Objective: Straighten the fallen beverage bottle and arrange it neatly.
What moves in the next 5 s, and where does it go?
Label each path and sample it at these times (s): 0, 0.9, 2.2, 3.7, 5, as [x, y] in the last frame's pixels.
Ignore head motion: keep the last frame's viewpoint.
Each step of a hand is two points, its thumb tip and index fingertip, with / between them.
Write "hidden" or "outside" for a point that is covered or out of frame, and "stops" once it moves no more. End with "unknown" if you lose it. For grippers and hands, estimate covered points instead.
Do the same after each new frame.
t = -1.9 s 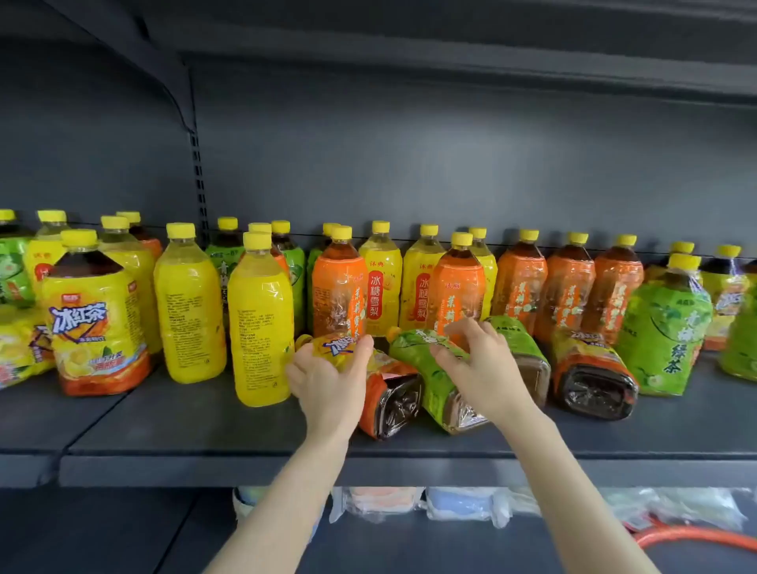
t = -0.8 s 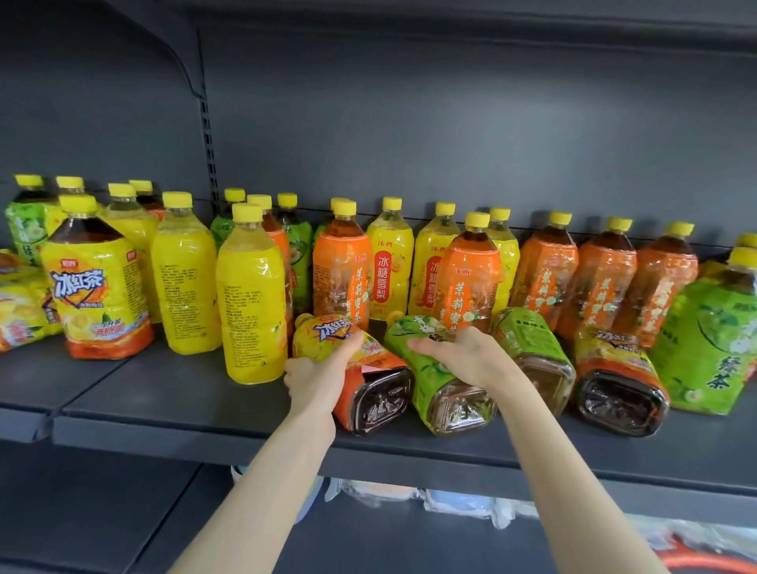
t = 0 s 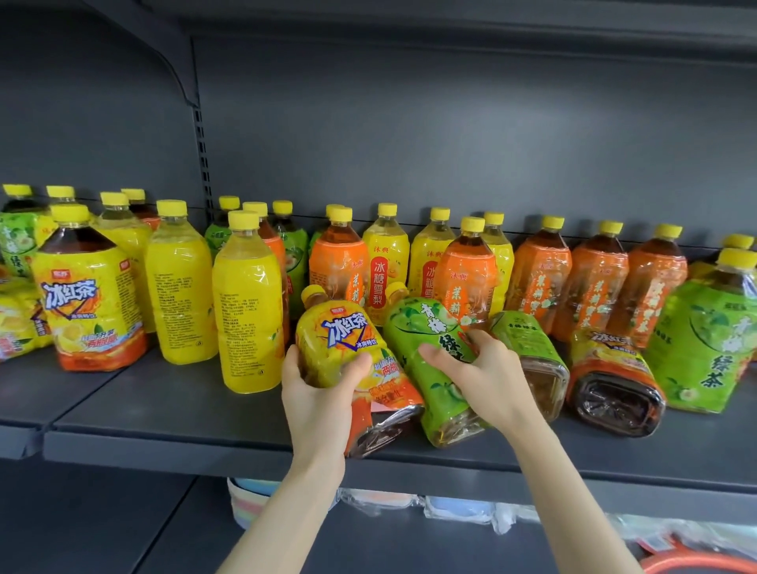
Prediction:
iced black tea bottle, yellow-red label: [355, 373] [363, 331] [353, 321] stops
green plum tea bottle: [435, 367] [442, 329] [442, 315] stops
green plum tea bottle: [530, 361] [530, 361] [530, 361] [564, 349] [537, 373]
iced black tea bottle, yellow-red label: [613, 381] [613, 381] [613, 381] [604, 374] [623, 326]
left hand: [368, 351]/[316, 331] [379, 368]/[331, 294] [408, 381]/[405, 382] [579, 368]/[550, 353] [614, 330]/[599, 285]
right hand: [419, 340]/[468, 324] [415, 358]/[474, 322] [495, 350]/[494, 356] [604, 362]/[607, 362] [602, 379]/[645, 315]

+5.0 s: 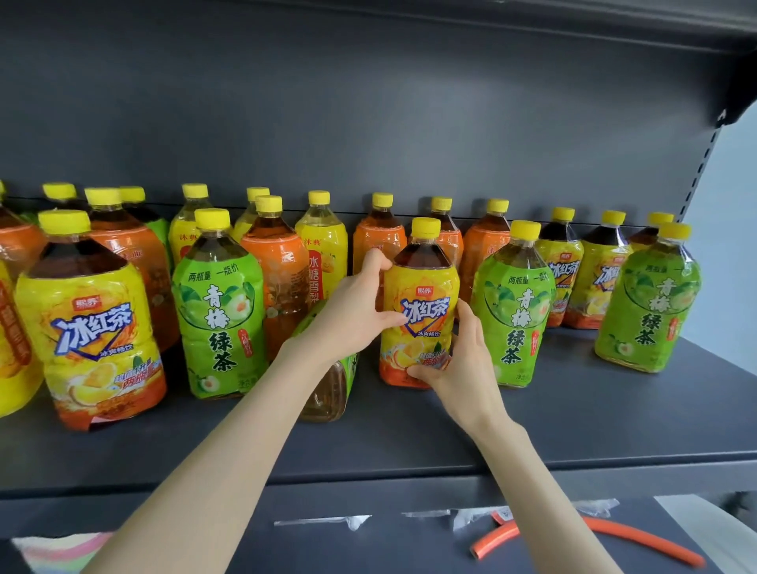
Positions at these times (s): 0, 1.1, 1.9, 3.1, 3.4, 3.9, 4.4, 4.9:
green plum tea bottle: [325, 367] [320, 363] [331, 328] [345, 318] [345, 318] hidden hidden hidden
left hand: [407, 313]/[394, 265] [332, 356]/[303, 352] [328, 407]/[306, 329] [163, 417]/[163, 394] outside outside outside outside
right hand: [405, 366]/[449, 294] [358, 355]/[356, 357] [347, 352]/[375, 286] [267, 374]/[273, 367] outside outside outside outside

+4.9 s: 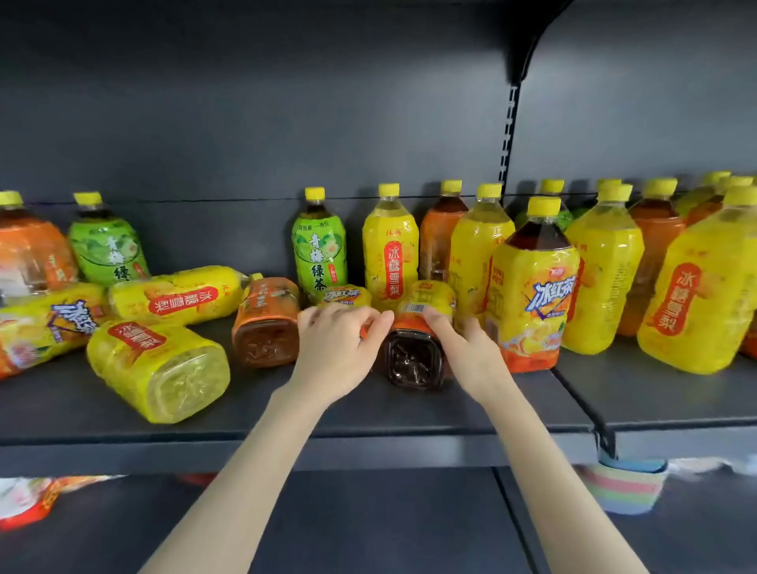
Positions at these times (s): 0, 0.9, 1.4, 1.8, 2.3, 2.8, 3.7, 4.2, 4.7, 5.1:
iced black tea bottle, yellow-red label: [420, 334] [415, 299] [423, 288] stops
iced black tea bottle, yellow-red label: [343, 310] [343, 310] [343, 310] [343, 326] [323, 349] [325, 342] [337, 296] stops
left hand: [389, 308]/[383, 317] [408, 286]/[399, 259] [409, 294]/[400, 250] [375, 315]/[340, 289] [344, 350]/[283, 313] [312, 343]/[302, 323] [327, 357]/[307, 322] [299, 361]/[295, 353] [98, 355]/[96, 362] [104, 322]/[109, 329]
right hand: [419, 302]/[439, 319] [414, 358]/[437, 294] [417, 351]/[451, 277] [422, 349]/[448, 307] [366, 332]/[371, 341] [341, 326]/[348, 326] [348, 333]/[369, 282] [356, 339]/[357, 334] [219, 347]/[214, 347] [154, 336]/[192, 324]

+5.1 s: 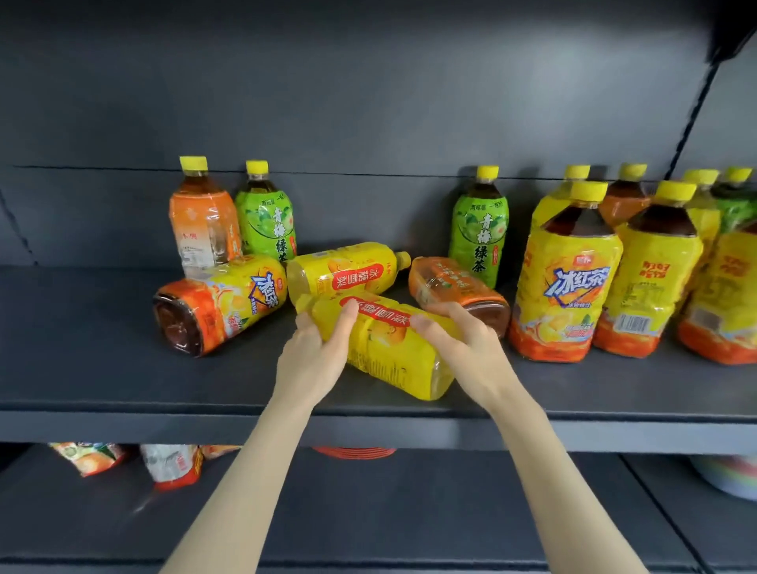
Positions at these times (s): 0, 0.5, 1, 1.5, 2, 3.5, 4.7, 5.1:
yellow pear drink bottle: [384, 343] [363, 307] [375, 273] [379, 266] [381, 254] stops
orange jasmine tea bottle: [461, 296] [461, 296] [461, 296] [461, 296] [446, 293] [463, 299] [463, 265] [462, 264]
left hand: [352, 298]/[319, 304] [349, 282]/[301, 244] [378, 263]/[346, 202] [375, 261]/[348, 218] [385, 256]/[352, 219] [468, 264]/[444, 268] [457, 272]/[428, 231] [383, 278]/[386, 275]
right hand: [412, 314]/[418, 303] [383, 333]/[399, 286] [355, 330]/[400, 271] [369, 321]/[405, 268] [423, 287]/[441, 265] [441, 347]/[514, 290] [448, 320]/[503, 262] [433, 299]/[437, 296]

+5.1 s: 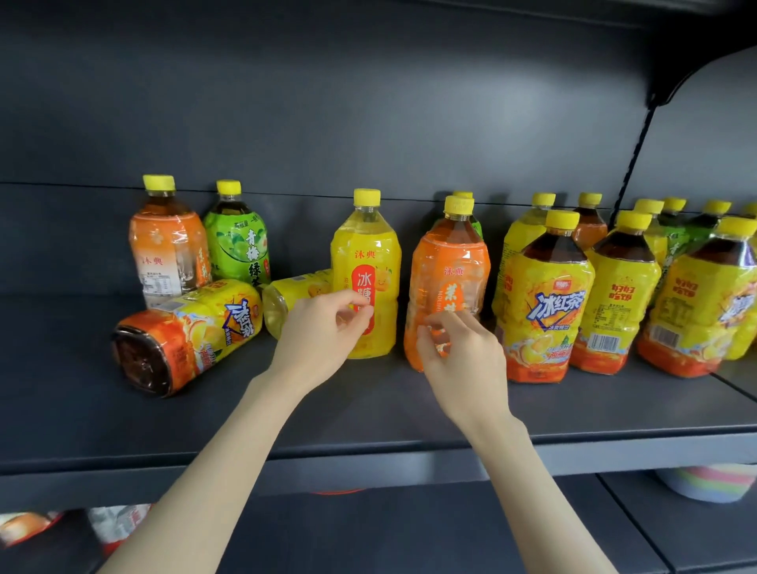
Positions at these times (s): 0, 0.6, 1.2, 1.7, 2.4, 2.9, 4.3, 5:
iced black tea bottle, yellow-red label: [192, 335] [197, 326] [184, 318] [178, 293] [171, 281] [171, 278] [159, 276] [159, 276]
yellow pear drink bottle: [296, 298] [296, 298] [296, 298] [296, 298] [296, 298] [292, 296] [263, 343] [257, 293]
left hand: [372, 305]/[373, 301] [219, 326]/[162, 291] [195, 334]/[145, 298] [174, 332]/[157, 295] [187, 328]/[173, 293] [184, 323]/[163, 289] [250, 315]/[265, 329] [244, 327]/[251, 287]
right hand: [423, 326]/[425, 322] [268, 322]/[270, 322] [217, 316]/[240, 309] [205, 290]/[242, 244] [201, 291]/[215, 228] [254, 307]/[269, 270] [287, 316]/[288, 324] [265, 357]/[302, 282]

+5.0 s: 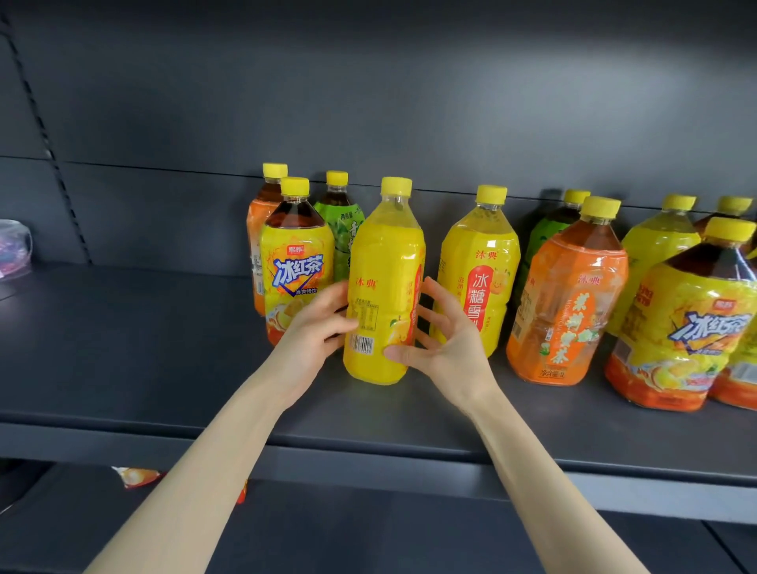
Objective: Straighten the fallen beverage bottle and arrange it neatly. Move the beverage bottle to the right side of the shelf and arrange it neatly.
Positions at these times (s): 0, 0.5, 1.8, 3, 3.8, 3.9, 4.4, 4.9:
yellow pear drink bottle: [478, 272] [478, 272] [478, 272] [463, 282] [459, 296] [460, 299] [595, 336] outside
yellow pear drink bottle: [384, 288] [376, 286] [370, 284] [376, 283] [382, 286] [383, 288] [542, 344] hidden
left hand: [368, 320]/[370, 280] [377, 313]/[354, 259] [363, 304]/[348, 261] [388, 273]/[344, 259] [378, 279]/[360, 265] [377, 279]/[360, 266] [479, 297]/[466, 296] outside
right hand: [382, 352]/[417, 278] [373, 352]/[407, 296] [385, 336]/[406, 300] [442, 268]/[494, 225] [453, 276]/[474, 261] [458, 279]/[475, 261] [635, 306]/[615, 275] unknown

